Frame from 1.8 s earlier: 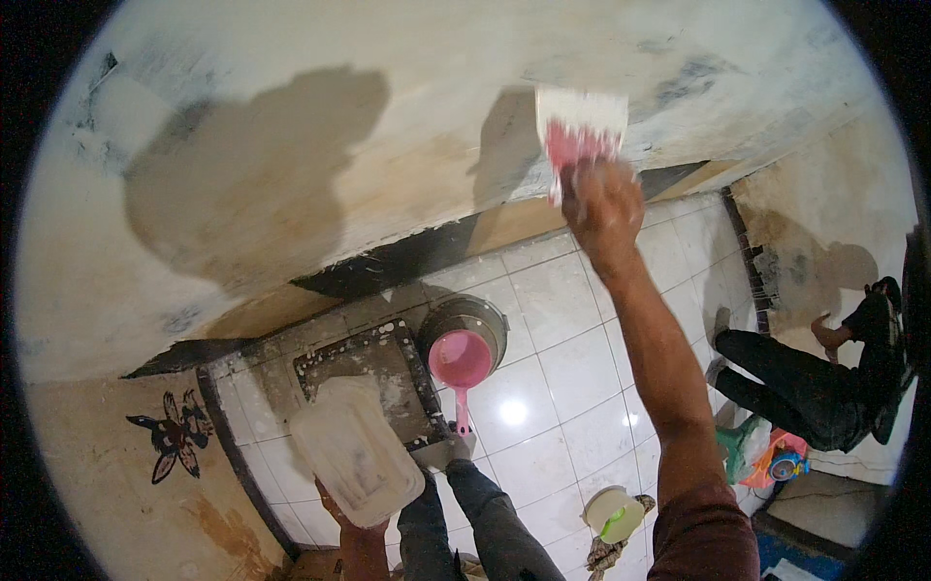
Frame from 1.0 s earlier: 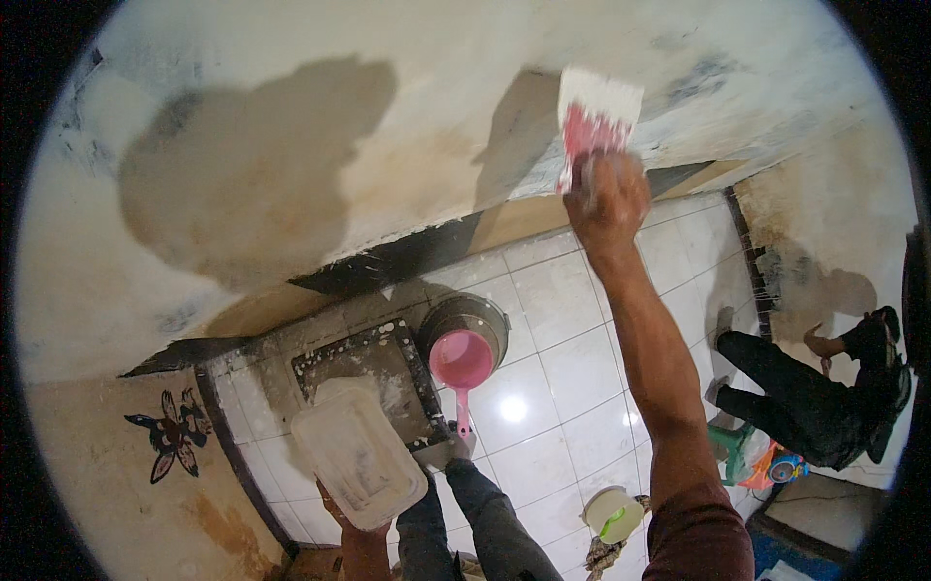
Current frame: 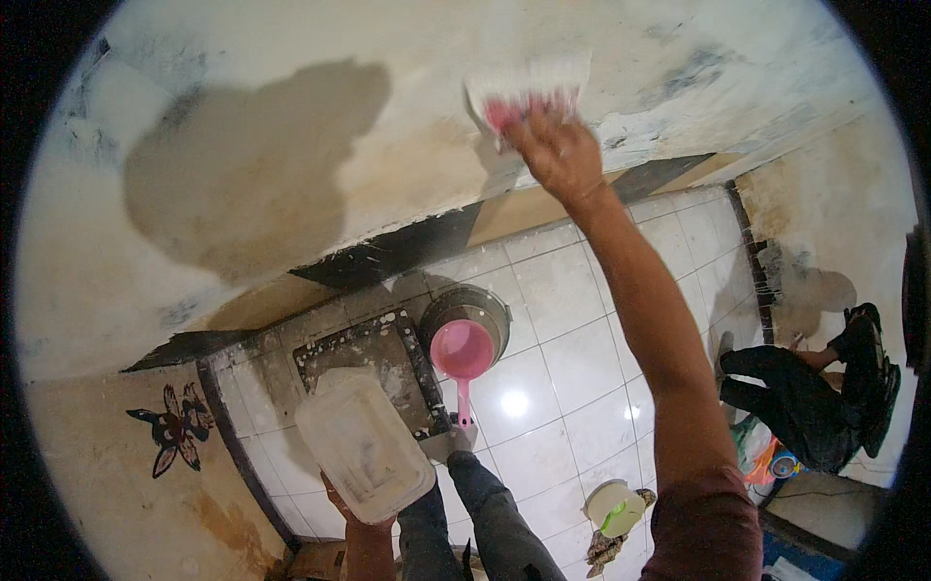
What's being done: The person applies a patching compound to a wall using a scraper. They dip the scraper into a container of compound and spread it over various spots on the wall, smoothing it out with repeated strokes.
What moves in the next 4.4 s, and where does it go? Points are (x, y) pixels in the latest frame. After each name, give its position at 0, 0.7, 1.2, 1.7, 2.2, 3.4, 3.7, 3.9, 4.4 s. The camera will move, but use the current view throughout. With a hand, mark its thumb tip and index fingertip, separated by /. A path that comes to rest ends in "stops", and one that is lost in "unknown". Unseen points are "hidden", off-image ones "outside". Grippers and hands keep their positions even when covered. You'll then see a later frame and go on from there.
red plastic scraper: (527, 102) (489, 142) (442, 173) (477, 94) (611, 106) (393, 416) (403, 403) stops
white rectangular plastic compound container: (365, 449) (350, 457) (350, 457) (354, 458) (355, 456) (346, 395) (352, 402) (352, 406) (356, 409)
left hand: (320, 469)/(338, 433) (311, 479)/(324, 444) (311, 477)/(329, 442) (311, 476)/(327, 442) (313, 477)/(330, 439) (301, 414)/(336, 376) (306, 415)/(346, 375) (304, 423)/(349, 381) (320, 422)/(360, 391)
right hand: (522, 143)/(508, 118) (461, 180)/(480, 182) (429, 208)/(432, 177) (445, 107)/(458, 103) (581, 105)/(587, 104) (408, 405)/(413, 390) (420, 401)/(416, 386) (419, 402)/(417, 392) (413, 410)/(412, 401)

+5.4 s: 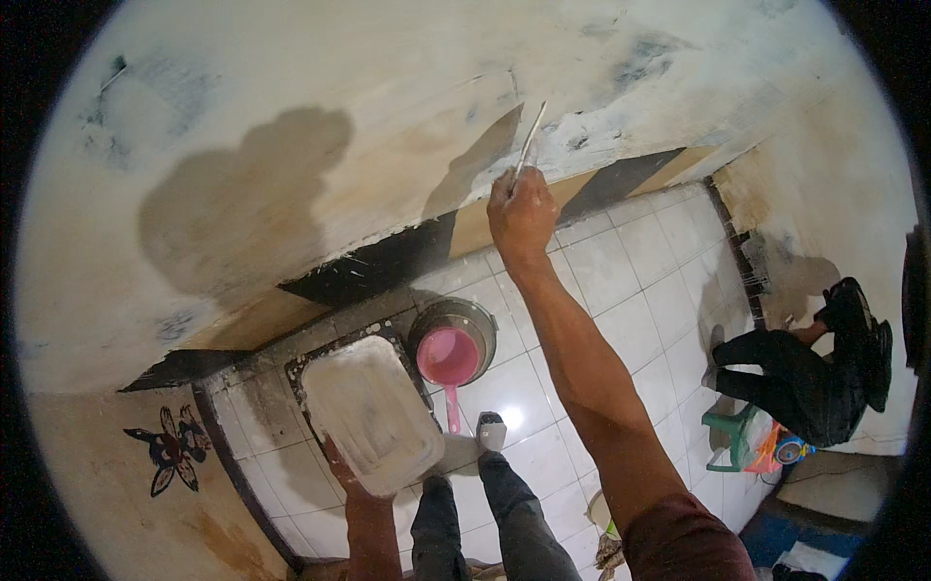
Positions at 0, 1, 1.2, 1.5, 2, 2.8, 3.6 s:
red plastic scraper: (528, 145) (454, 131) (485, 192) (498, 189) (524, 83) (580, 63) (516, 81)
white rectangular plastic compound container: (372, 417) (385, 427) (374, 439) (379, 443) hidden hidden hidden
left hand: (325, 439)/(340, 405) (333, 461)/(350, 418) (322, 467)/(339, 426) (326, 466)/(343, 429) unknown
right hand: (505, 174)/(514, 180) (449, 162)/(459, 155) (475, 225)/(479, 217) (508, 212)/(509, 210) (530, 137)/(529, 130) (575, 119)/(573, 107) (527, 130)/(529, 130)

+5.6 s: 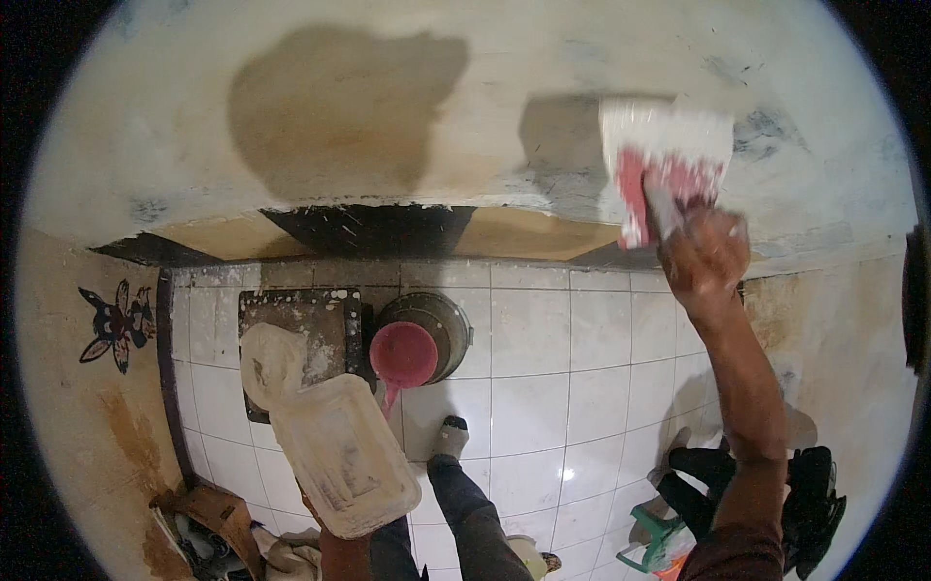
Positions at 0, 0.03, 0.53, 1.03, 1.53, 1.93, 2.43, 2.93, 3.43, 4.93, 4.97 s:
red plastic scraper: (665, 163) (663, 132) (541, 232) (590, 44) (477, 235) (447, 118) (466, 174) (667, 188) (410, 136) (363, 222) (376, 235)
white rectangular plastic compound container: (346, 456) (342, 458) (332, 455) (334, 451) (339, 465) (345, 456) (349, 457) (350, 458) (334, 466) (231, 447) (230, 445)
left hand: (295, 474)/(322, 435) (294, 475)/(321, 436) (295, 473)/(320, 437) (291, 467)/(316, 430) (289, 487)/(305, 450) (289, 496)/(282, 461) (315, 504)/(267, 480) (320, 512)/(276, 493) (318, 509)/(278, 489) (255, 462)/(231, 440) (253, 461)/(229, 438)
right hand: (667, 226)/(665, 214) (662, 209)/(662, 198) (535, 259)/(531, 238) (585, 112)/(590, 102) (482, 283)/(465, 262) (471, 166)/(428, 132) (511, 235)/(460, 206) (681, 235)/(663, 203) (448, 203)/(404, 166) (352, 261)/(362, 251) (372, 265)/(381, 255)

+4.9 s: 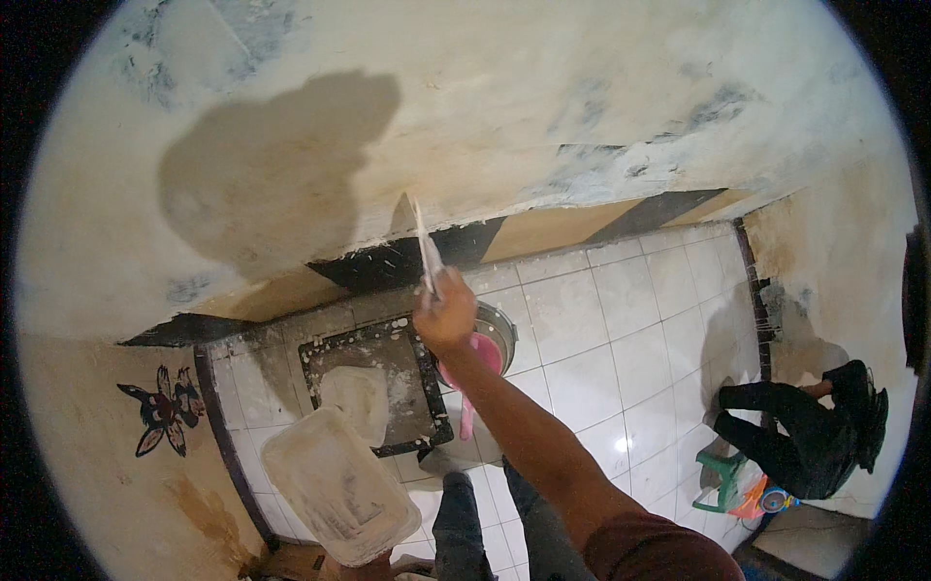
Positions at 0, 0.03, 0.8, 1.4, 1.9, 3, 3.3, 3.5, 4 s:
red plastic scraper: (428, 250) (442, 258) (455, 248) (462, 257) (616, 134) (425, 251) (607, 210) (548, 188) (555, 226)
white rectangular plastic compound container: (340, 485) (339, 483) (339, 480) (353, 477) (357, 479) (361, 483) (364, 485) (358, 488) (349, 493)
left hand: (366, 493)/(341, 478) (363, 493)/(338, 478) (374, 496)/(351, 476) (385, 497)/(363, 476) (387, 500)/(363, 478) (393, 500)/(368, 478) (395, 502)/(369, 480) (392, 505)/(367, 482) (387, 509)/(359, 486)
right hand: (427, 286)/(432, 275) (445, 285)/(451, 275) (451, 277)/(457, 274) (467, 291)/(466, 281) (580, 154)/(598, 148) (433, 292)/(436, 283) (585, 215)/(587, 213) (519, 205)/(539, 200) (541, 243)/(543, 240)

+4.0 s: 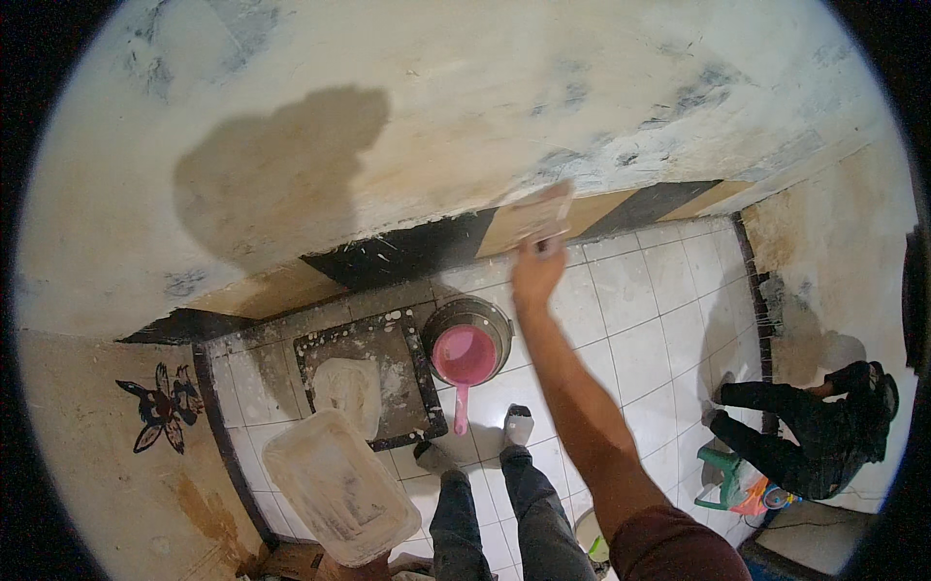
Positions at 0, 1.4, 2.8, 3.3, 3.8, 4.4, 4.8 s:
red plastic scraper: (543, 215) (493, 221) (486, 211) (327, 211) (443, 248) (359, 201) (380, 214)
white rectangular plastic compound container: (340, 487) (322, 488) (316, 495) stops
left hand: (378, 503)/(349, 479) (357, 502)/(321, 483) (354, 510)/(321, 489) (354, 503)/(320, 481) (353, 505)/(315, 485) (352, 506)/(320, 486) (360, 515)/(324, 491)
right hand: (528, 233)/(531, 230) (469, 243)/(478, 231) (470, 231)/(467, 219) (334, 253)/(337, 251) (434, 265)/(430, 235) (366, 262)/(353, 239) (397, 258)/(368, 230)

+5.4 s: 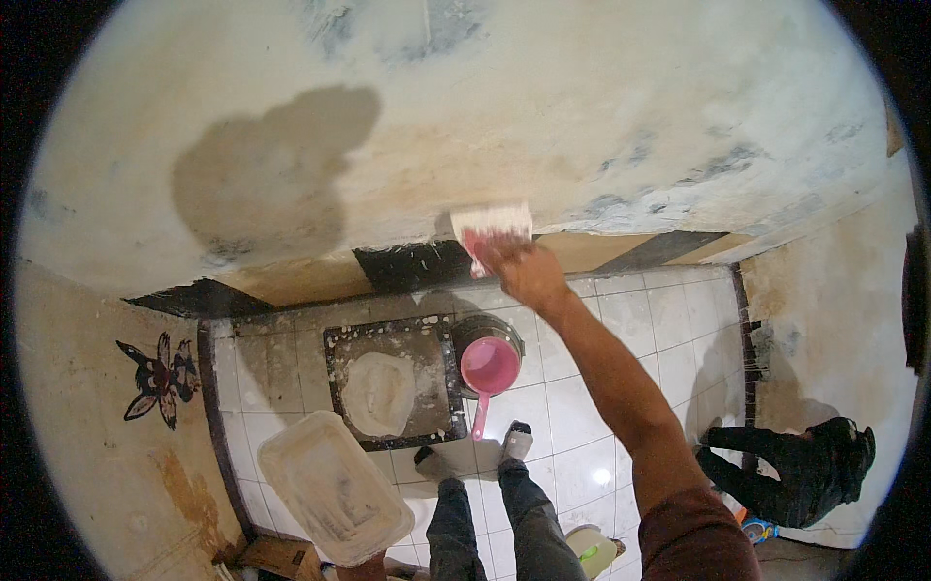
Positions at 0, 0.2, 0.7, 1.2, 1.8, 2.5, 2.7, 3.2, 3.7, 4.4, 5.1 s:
red plastic scraper: (492, 235) (516, 233) (500, 251) (512, 164) (647, 98) (605, 239) (648, 209) (618, 392) (799, 299) (706, 179) (710, 146)
white rectangular plastic compound container: (335, 487) (333, 490) (333, 488) (339, 488) (351, 482) (394, 485) (404, 478) (493, 467) (683, 447) (601, 557) (590, 561)
left hand: (373, 496)/(342, 472) (367, 498)/(349, 479) (379, 507)/(344, 479) (371, 506)/(344, 482) (389, 493)/(358, 468) (422, 488)/(386, 463) (426, 488)/(394, 458) (437, 495)/(465, 437) (629, 525)/(638, 404) outside/(534, 536) (664, 560)/(528, 560)
right hand: (501, 265)/(480, 243) (517, 276)/(503, 254) (509, 278)/(489, 255) (513, 210)/(497, 191) (627, 151)/(620, 146) (590, 277)/(590, 274) (633, 233)/(630, 232) (633, 409)/(629, 398) (810, 352)/(792, 310) (700, 186)/(694, 180) (698, 150)/(696, 160)

